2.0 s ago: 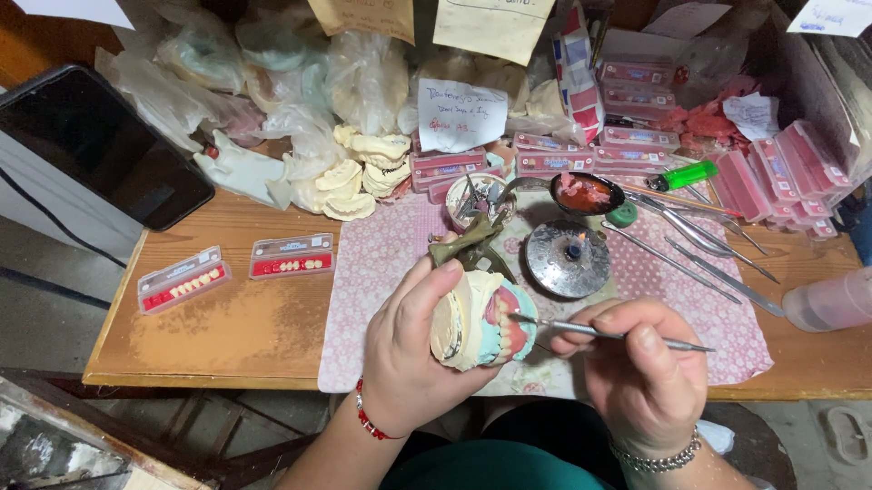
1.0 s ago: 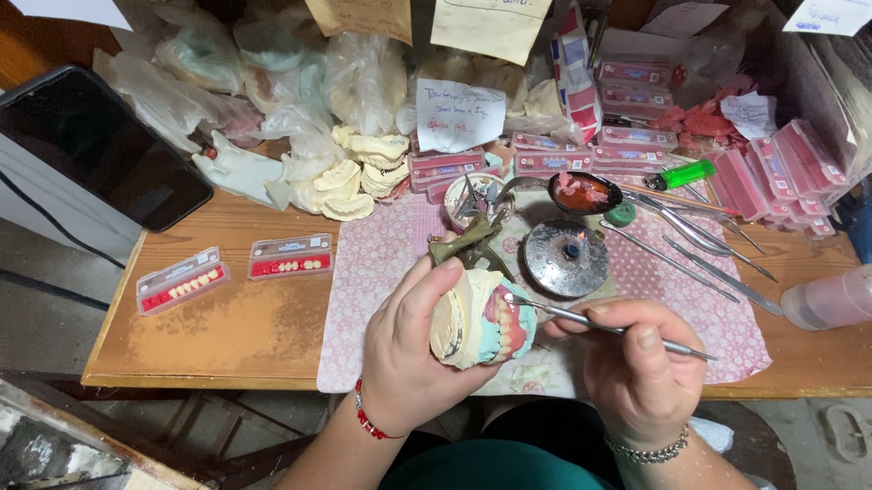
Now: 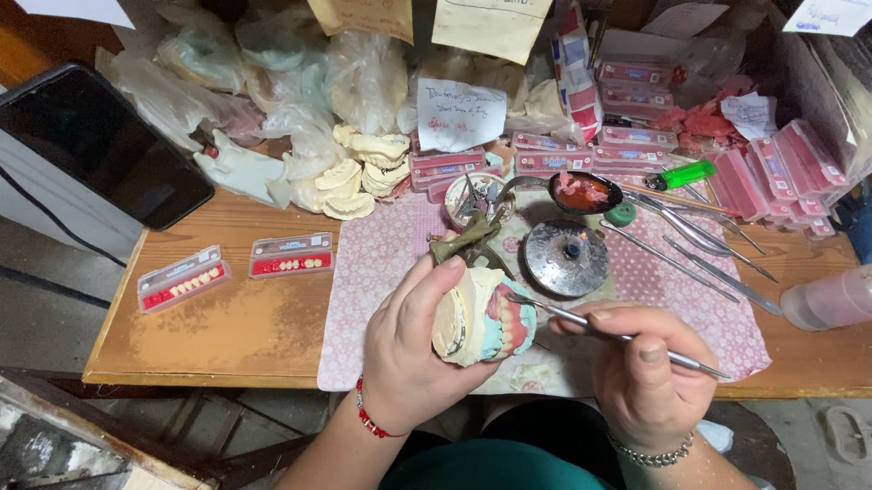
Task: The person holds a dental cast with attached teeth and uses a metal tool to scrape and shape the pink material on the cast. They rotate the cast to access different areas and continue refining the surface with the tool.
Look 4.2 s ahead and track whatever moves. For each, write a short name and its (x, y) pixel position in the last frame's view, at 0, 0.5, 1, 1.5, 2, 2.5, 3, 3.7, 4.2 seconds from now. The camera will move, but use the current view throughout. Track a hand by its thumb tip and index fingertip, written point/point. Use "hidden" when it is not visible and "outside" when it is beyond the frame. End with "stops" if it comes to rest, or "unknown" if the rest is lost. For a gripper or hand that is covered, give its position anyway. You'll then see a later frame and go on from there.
metal wax carving tool: (620, 338) (621, 333) (633, 366) (625, 367) (630, 374) (684, 230) (684, 275) (608, 312) (610, 320)
right hand: (644, 344)/(602, 325) (648, 341)/(607, 322) (656, 377)/(612, 353) (648, 381)/(606, 357) (655, 387)/(614, 365) (696, 214)/(658, 214) (704, 264)/(664, 256) (635, 313)/(601, 305) (638, 320)/(594, 307)

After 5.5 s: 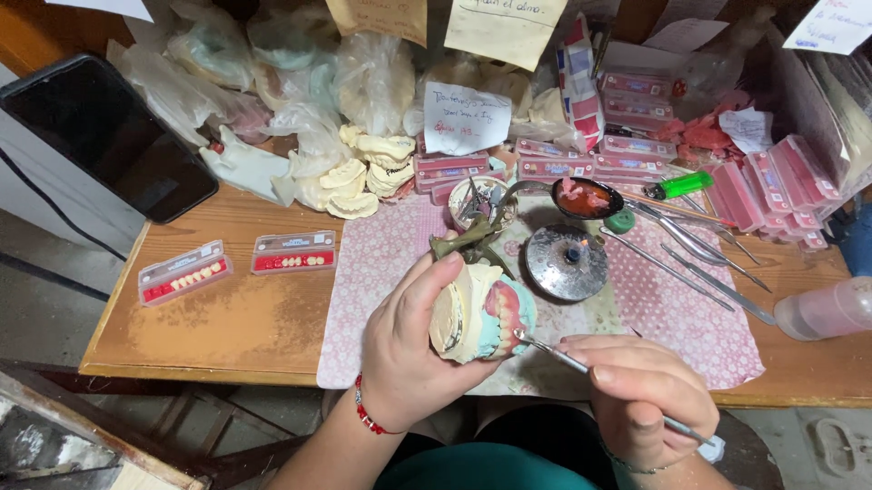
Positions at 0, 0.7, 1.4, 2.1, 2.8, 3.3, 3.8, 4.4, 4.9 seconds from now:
dental cast with teeth on hinged brass articulator: (481, 305) (478, 305) (477, 305) (479, 323) (476, 326) (489, 319) (525, 370) (550, 394) (558, 406)
metal wax carving tool: (613, 387) (707, 257) (722, 277) (587, 364) (582, 365) (580, 358) (641, 359) (644, 347) (630, 349)
left hand: (509, 344)/(451, 267) (501, 351)/(444, 263) (503, 347)/(445, 264) (505, 365)/(440, 288) (501, 368)/(436, 288) (516, 346)/(433, 297) (469, 406)/(427, 330) (472, 378)/(477, 297) (527, 410)/(551, 295)
right hand: (644, 417)/(596, 378) (698, 240)/(683, 236) (729, 267)/(708, 251) (541, 412)/(574, 393) (536, 417)/(566, 397) (497, 455)/(559, 386) (526, 474)/(619, 389) (583, 473)/(643, 385) (612, 478)/(620, 373)

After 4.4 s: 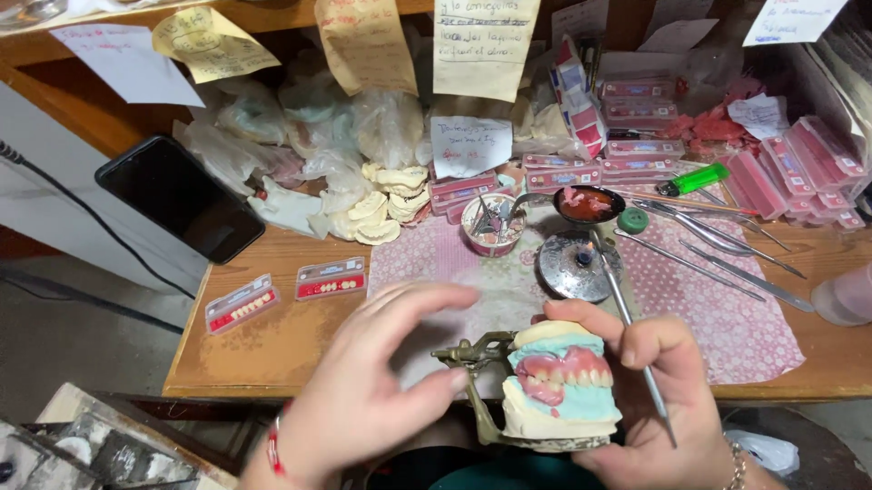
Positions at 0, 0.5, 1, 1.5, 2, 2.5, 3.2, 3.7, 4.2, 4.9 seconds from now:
dental cast with teeth on hinged brass articulator: (548, 385) (556, 396) (577, 421) (580, 415) (571, 408) (548, 372) (480, 321) (459, 274) (453, 274) (459, 281)
metal wax carving tool: (632, 335) (614, 337) (630, 355) (632, 352) (637, 350) (681, 337) (649, 382) (671, 299) (665, 271) (715, 290)
left hand: (467, 372)/(469, 300) (529, 402)/(548, 295) (516, 425)/(555, 320) (517, 418)/(553, 305) (515, 417)/(555, 305) (511, 385)/(535, 294) (461, 272)/(442, 214) (448, 248)/(412, 189) (443, 252)/(407, 202) (453, 254)/(442, 219)
right hand: (583, 458)/(633, 371) (601, 456)/(611, 361) (630, 486)/(633, 380) (630, 475)/(639, 377) (623, 466)/(635, 376) (602, 400)/(677, 357) (554, 426)/(607, 431) (677, 440)/(653, 273) (676, 291)/(682, 280) (715, 292)/(710, 274)

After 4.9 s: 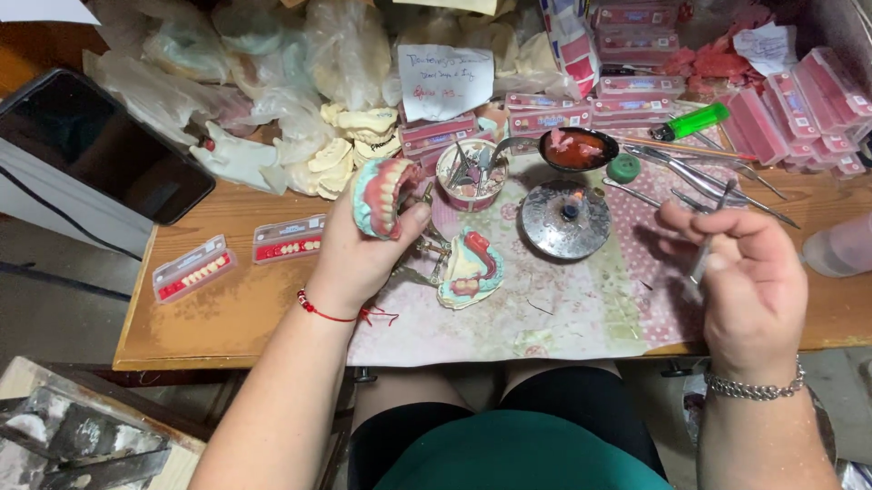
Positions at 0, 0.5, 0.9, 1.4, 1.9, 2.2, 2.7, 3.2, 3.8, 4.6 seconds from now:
dental cast with teeth on hinged brass articulator: (433, 238) (433, 249) (434, 259) (440, 264) (437, 265) stops
metal wax carving tool: (710, 242) (656, 251) (659, 249) (652, 256) (530, 322) (536, 338) (539, 339) (567, 322) (555, 331) (555, 336)
left hand: (425, 208)/(412, 168) (432, 224)/(434, 212) (428, 239)/(419, 222) (439, 249)/(420, 235) (436, 249)/(416, 236) (434, 246)/(416, 230) (429, 244)/(417, 226) (427, 242)/(421, 223) stops
right hand: (710, 244)/(705, 225) (648, 247)/(631, 230) (662, 243)/(643, 233) (641, 255)/(637, 242) (545, 354)/(523, 326) (533, 347)/(509, 322) (534, 348)/(512, 323) (559, 329)/(537, 305) (548, 336)/(524, 318) (546, 339)/(523, 326)

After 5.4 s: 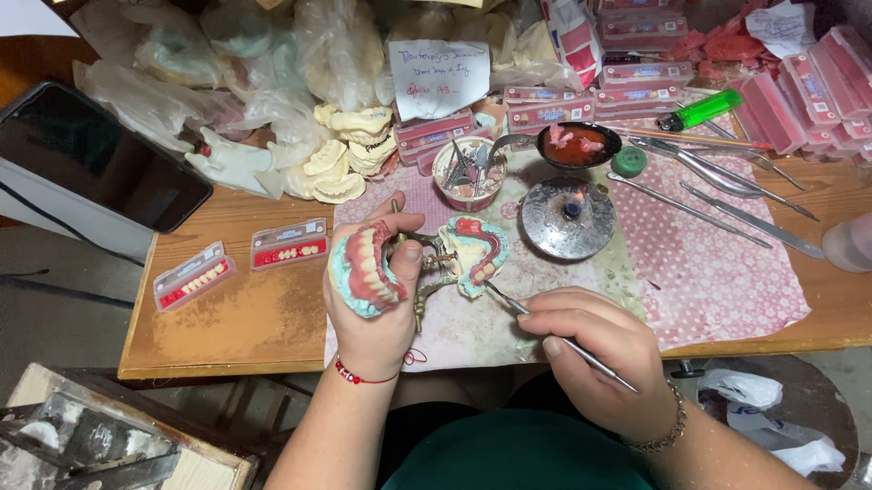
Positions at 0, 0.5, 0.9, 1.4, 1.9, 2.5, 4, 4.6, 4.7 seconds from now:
metal wax carving tool: (560, 336) (707, 201) (696, 177) (646, 259) (593, 283) (585, 285) (582, 287) (603, 282) (602, 283)
left hand: (410, 240)/(414, 226) (411, 241)/(407, 227) (396, 245)/(402, 238) (398, 230)/(422, 235) stops
right hand: (550, 338)/(525, 327) (704, 195)/(691, 183) (695, 160)/(669, 162) (656, 254)/(626, 250) (606, 283)/(582, 278) (600, 285)/(570, 274) (605, 284)/(578, 280) (625, 279)/(600, 276) (623, 280)/(600, 277)

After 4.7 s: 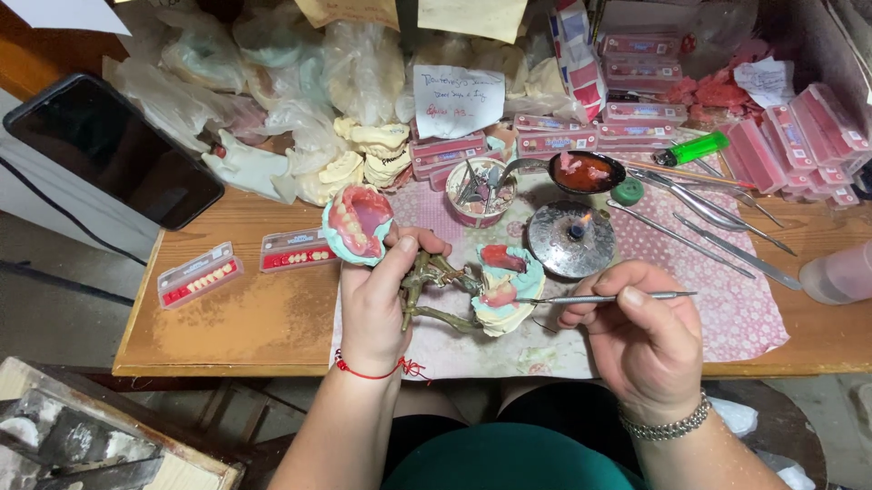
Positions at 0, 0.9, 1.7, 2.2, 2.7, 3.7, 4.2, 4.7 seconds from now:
metal wax carving tool: (605, 298) (710, 225) (667, 261) (607, 239) (623, 247) (612, 234) (601, 237) (644, 250)
right hand: (625, 297)/(603, 293) (708, 217)/(691, 209) (664, 268)/(659, 258) (603, 276)/(594, 240) (608, 282)/(609, 274) (593, 276)/(601, 267) (587, 280)/(592, 269) (621, 269)/(659, 255)

